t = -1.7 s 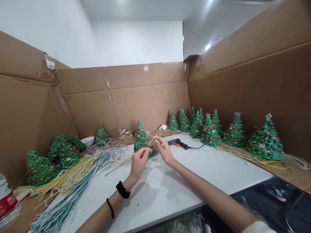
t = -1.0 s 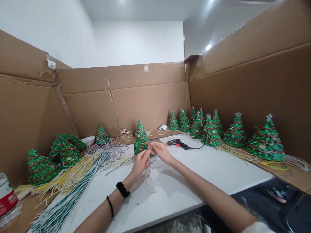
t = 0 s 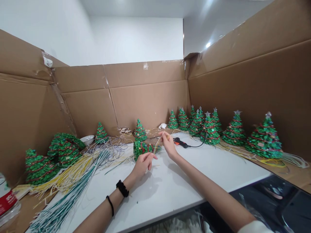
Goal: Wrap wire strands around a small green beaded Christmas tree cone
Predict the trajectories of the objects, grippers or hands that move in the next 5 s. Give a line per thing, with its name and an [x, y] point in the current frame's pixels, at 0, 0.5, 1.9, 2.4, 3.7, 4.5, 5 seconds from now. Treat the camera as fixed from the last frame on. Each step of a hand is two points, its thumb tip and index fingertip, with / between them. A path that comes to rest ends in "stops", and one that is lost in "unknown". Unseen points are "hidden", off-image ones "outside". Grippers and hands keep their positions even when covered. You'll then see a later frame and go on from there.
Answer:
pale yellow wire strands: [156, 145] [149, 154] [148, 153] [147, 151] [154, 139] [160, 150] [149, 145]
left hand: [153, 153]/[157, 160] [150, 151]/[153, 156] [147, 152]/[149, 155] [146, 146]/[145, 154] unknown
right hand: [161, 133]/[158, 135] [149, 144]/[144, 145] [149, 148]/[146, 150] [147, 148]/[148, 151] [159, 142]/[157, 143] [158, 138]/[158, 140] [155, 144]/[153, 146]

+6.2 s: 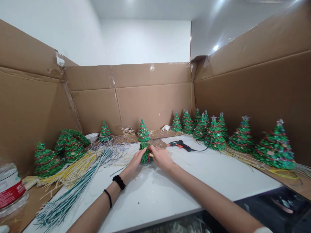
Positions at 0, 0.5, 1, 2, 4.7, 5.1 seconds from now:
right hand: [153, 154]/[151, 151] [154, 154]/[149, 150] [159, 149]/[158, 151] [153, 153]/[152, 153] [153, 154]/[155, 155] [153, 151]/[157, 156]

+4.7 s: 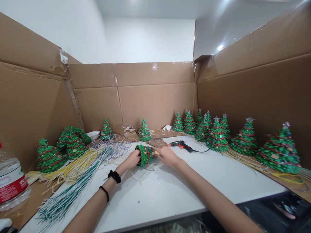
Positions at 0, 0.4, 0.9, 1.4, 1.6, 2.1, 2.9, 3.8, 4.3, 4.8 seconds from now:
pale yellow wire strands: [152, 148] [153, 147] [157, 150] [157, 149] [159, 151] [158, 151] [159, 150] [151, 146] [147, 167] [147, 167]
black and orange glue gun: [181, 144] [181, 144] [178, 143] [174, 137] [163, 136] [161, 140] [167, 133] [179, 144] stops
right hand: [154, 153]/[155, 154] [154, 150]/[158, 155] [179, 145]/[185, 142] [175, 141]/[179, 141] [167, 141]/[168, 136] [166, 144]/[166, 139] [171, 138]/[172, 133] [156, 148]/[155, 147] [151, 153]/[152, 151] [151, 153]/[152, 151]

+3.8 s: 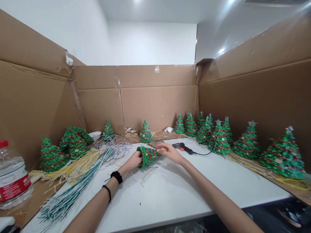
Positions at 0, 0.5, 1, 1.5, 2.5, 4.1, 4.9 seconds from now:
pale yellow wire strands: [153, 148] [149, 168] [148, 169] [147, 169] [146, 171] [143, 171] [140, 173]
left hand: [148, 158]/[150, 158] [148, 158]/[150, 156] [149, 159]/[151, 157] [150, 157]/[151, 156] [150, 158]/[152, 157] [150, 157]/[151, 155] [152, 157]/[152, 153]
right hand: [158, 149]/[156, 149] [153, 154]/[153, 152] [152, 155]/[153, 152] [153, 155]/[153, 152] [152, 155]/[152, 152] stops

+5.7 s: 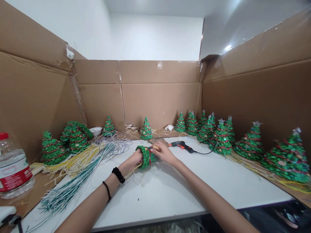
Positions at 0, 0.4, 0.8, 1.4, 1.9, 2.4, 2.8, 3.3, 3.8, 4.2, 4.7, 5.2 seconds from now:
left hand: [150, 153]/[150, 153] [152, 152]/[149, 155] [152, 152]/[147, 154] [149, 151]/[148, 153] [141, 155]/[143, 154] [147, 146]/[153, 150] [146, 144]/[152, 150] [146, 146]/[151, 150] [150, 152]/[151, 150] stops
right hand: [150, 150]/[149, 150] [150, 151]/[150, 150] [149, 149]/[151, 150] [157, 143]/[154, 142] [157, 141]/[156, 143] [153, 144]/[153, 146] [151, 143]/[152, 145] [157, 140]/[157, 145] [152, 147]/[153, 146] [152, 149]/[152, 147] [155, 153]/[152, 148] [156, 154]/[151, 148]

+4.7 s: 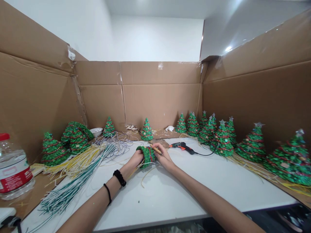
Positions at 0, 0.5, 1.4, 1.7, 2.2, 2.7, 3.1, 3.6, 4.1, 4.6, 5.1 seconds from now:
pale yellow wire strands: [141, 165] [141, 165] [140, 163] [139, 163] [140, 163] [139, 163] [140, 162] [158, 147] stops
left hand: [150, 155]/[151, 153] [151, 154]/[151, 152] [147, 146]/[151, 152] [147, 147]/[151, 153] [148, 147]/[151, 151] [149, 148]/[151, 153] [148, 146]/[151, 150] [148, 151]/[146, 153] [151, 159]/[148, 160] [153, 156]/[155, 156] [156, 154]/[159, 154]
right hand: [155, 153]/[152, 149] [156, 155]/[152, 149] [157, 155]/[152, 148] [158, 155]/[153, 149] [158, 156]/[152, 149] [159, 155]/[153, 149] [159, 147]/[155, 144] [171, 136]/[168, 135] [168, 140]/[167, 137] [165, 149]/[162, 147] [168, 150]/[163, 146]

